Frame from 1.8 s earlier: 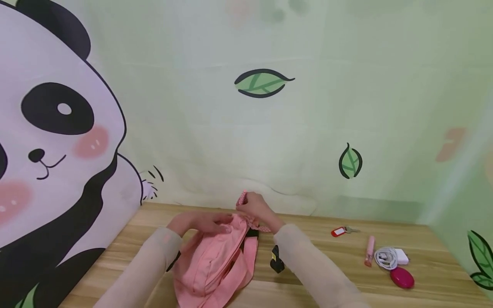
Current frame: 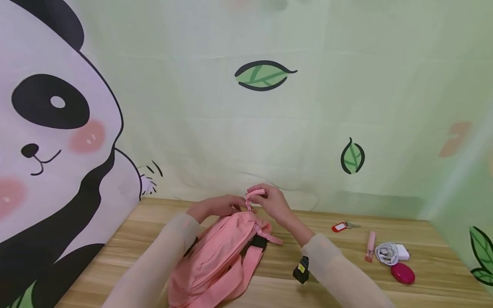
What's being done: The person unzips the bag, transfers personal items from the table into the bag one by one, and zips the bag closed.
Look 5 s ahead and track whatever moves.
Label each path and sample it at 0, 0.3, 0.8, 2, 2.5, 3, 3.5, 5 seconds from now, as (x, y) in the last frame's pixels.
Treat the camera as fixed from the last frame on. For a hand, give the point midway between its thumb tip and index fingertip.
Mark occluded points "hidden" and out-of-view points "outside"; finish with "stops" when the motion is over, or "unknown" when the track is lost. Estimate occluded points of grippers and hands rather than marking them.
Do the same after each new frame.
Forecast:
pink zippered waist bag: (216, 258) (214, 259) (217, 254) (220, 257) (227, 251) (230, 252) (229, 253) (226, 252)
left hand: (245, 208) (243, 205) (230, 195) (225, 223) (226, 229) (228, 229) (224, 230) (221, 227)
right hand: (247, 191) (249, 195) (232, 205) (232, 241) (218, 276) outside (243, 279) (232, 233)

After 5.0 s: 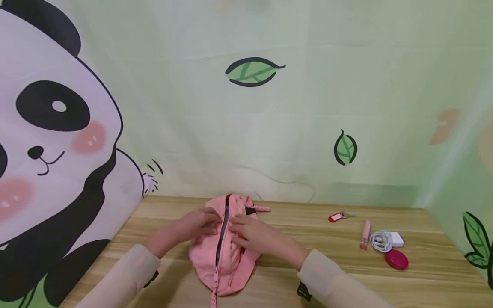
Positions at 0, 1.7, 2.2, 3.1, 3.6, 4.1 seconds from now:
magenta oval case: (397, 259) hidden (394, 261) (395, 259) (380, 264) (358, 258)
left hand: (220, 221) (209, 210) (212, 213) (210, 208) stops
right hand: (230, 226) (345, 237) (379, 252) (378, 253) (363, 255) (342, 251)

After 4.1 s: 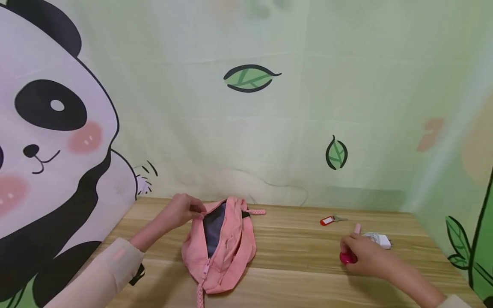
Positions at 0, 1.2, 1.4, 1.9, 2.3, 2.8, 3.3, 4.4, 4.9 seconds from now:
magenta oval case: (349, 257) (303, 248) (300, 247) (291, 242) (276, 235) (251, 225) (222, 223) (207, 242) (207, 242)
right hand: (334, 251) (293, 244) (287, 243) (280, 238) (266, 233) (243, 224) (216, 222) (248, 219) (307, 225)

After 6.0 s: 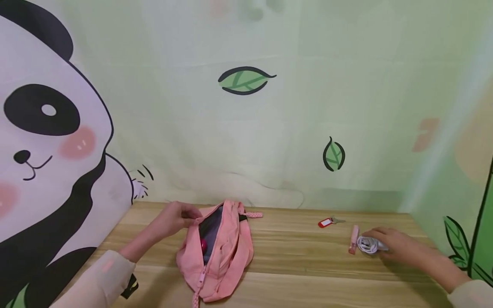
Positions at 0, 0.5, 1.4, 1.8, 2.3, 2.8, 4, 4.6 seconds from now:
white charger with coiled cable: (371, 246) (372, 246) (372, 248) (371, 248) (362, 239) (345, 230) (327, 229) (323, 232)
right hand: (358, 238) (361, 240) (361, 242) (362, 241) (353, 234) (338, 228) (324, 223) (318, 225)

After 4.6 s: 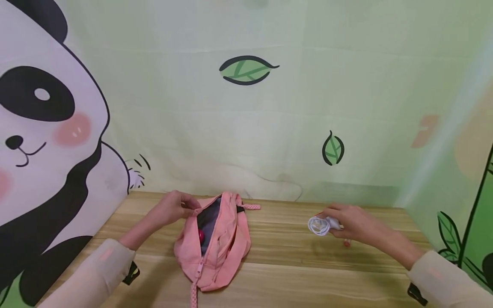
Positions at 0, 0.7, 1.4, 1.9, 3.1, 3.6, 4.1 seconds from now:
white charger with coiled cable: (324, 225) (312, 225) (291, 222) (265, 221) (213, 212) (209, 216) (205, 222)
right hand: (316, 218) (305, 220) (286, 215) (262, 214) (218, 205) (207, 203) (207, 211)

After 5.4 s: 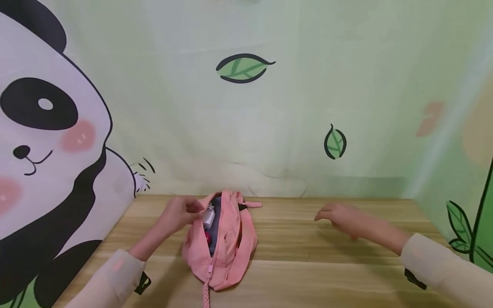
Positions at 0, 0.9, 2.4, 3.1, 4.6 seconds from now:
pink lip balm tube: (355, 227) (355, 227) (354, 236) (359, 225) (309, 217)
right hand: (317, 216) (341, 220) (341, 231) (345, 223) (298, 215)

